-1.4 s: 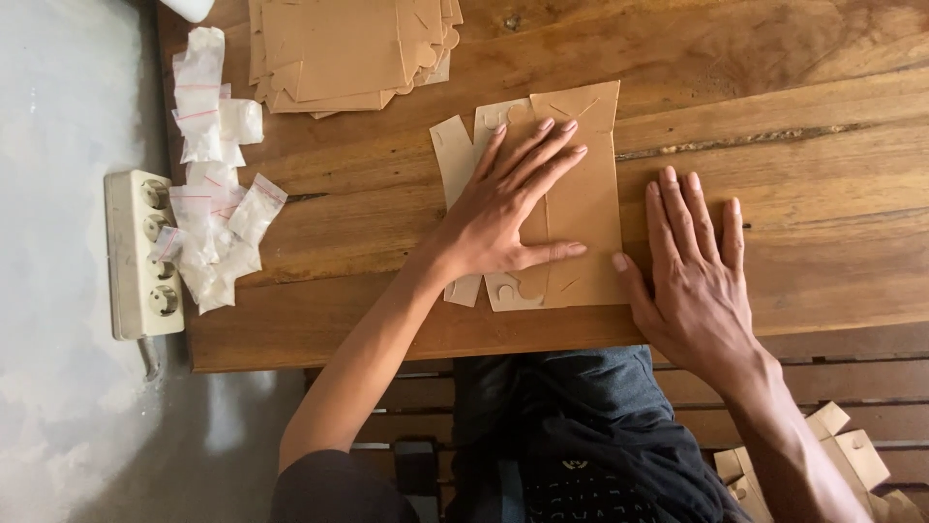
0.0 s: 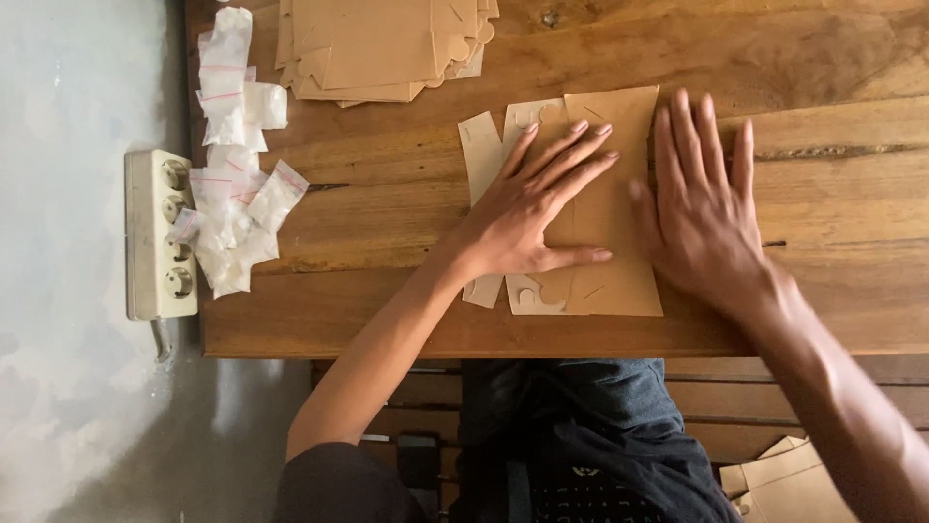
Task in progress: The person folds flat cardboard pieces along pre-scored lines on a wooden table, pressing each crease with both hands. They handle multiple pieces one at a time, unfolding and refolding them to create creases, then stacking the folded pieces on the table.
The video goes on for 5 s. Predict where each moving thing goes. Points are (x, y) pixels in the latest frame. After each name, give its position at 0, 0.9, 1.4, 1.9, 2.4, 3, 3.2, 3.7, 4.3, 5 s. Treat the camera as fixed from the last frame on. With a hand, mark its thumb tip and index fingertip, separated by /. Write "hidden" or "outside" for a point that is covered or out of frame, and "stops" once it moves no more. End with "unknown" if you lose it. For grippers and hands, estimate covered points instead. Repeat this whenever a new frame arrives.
brown die-cut cardboard box blank: (588, 206) (583, 204) (615, 205) (641, 204) (625, 201) stops
left hand: (611, 261)/(616, 151) (525, 131)/(521, 86) (616, 201)/(653, 138) (655, 270)/(682, 205) (523, 241)/(471, 180) (525, 276)/(450, 224) (524, 282)/(463, 252) (523, 299)/(459, 259) (493, 287)/(465, 277) (486, 287)/(476, 277)
right hand: (633, 182)/(663, 105) (658, 204)/(660, 155) (846, 173)/(818, 143) (894, 177)/(872, 146) (796, 208)/(773, 179) (576, 255)/(592, 177) (575, 255)/(592, 176) (579, 256)/(596, 180) stops

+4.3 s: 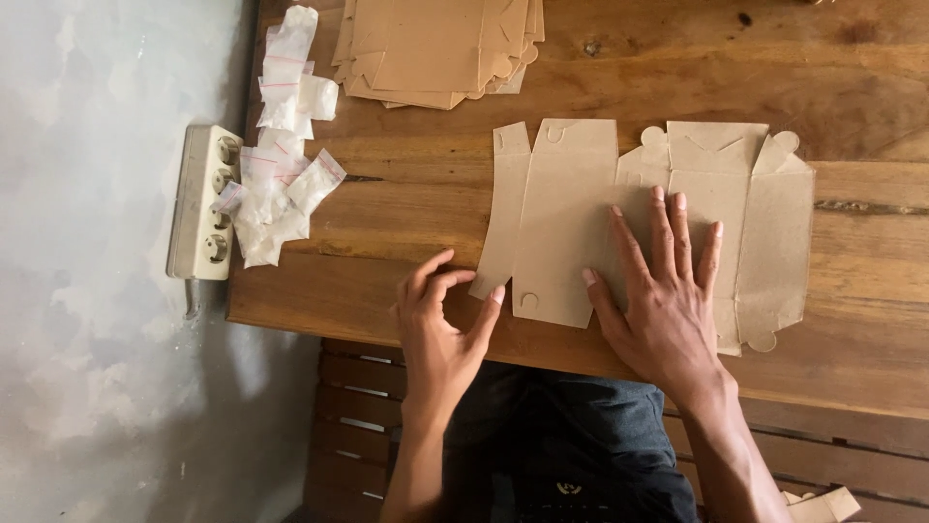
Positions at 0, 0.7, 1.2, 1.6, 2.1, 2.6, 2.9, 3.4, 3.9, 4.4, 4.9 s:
brown die-cut cardboard box blank: (639, 232) (640, 234) (638, 232) (660, 232) (687, 234) (689, 234) (689, 232) (692, 229) (700, 231) (693, 236) (689, 235)
left hand: (500, 295)/(475, 282) (494, 294)/(485, 283) (491, 299)/(438, 240) (559, 318)/(550, 287) (674, 364)/(645, 273) (699, 359)/(679, 258) (700, 353)/(682, 256) (677, 358)/(664, 272) (675, 339)/(673, 266) (644, 277)/(623, 210) (647, 144)/(598, 84)
right hand: (590, 277)/(614, 210) (589, 279)/(614, 213) (595, 281)/(608, 216) (600, 280)/(615, 218) (657, 282)/(652, 236) (879, 257)/(782, 203) (923, 271)/(804, 205) (589, 269)/(603, 208) (624, 222)/(627, 168) (683, 230)/(737, 165) (691, 234)/(742, 168)

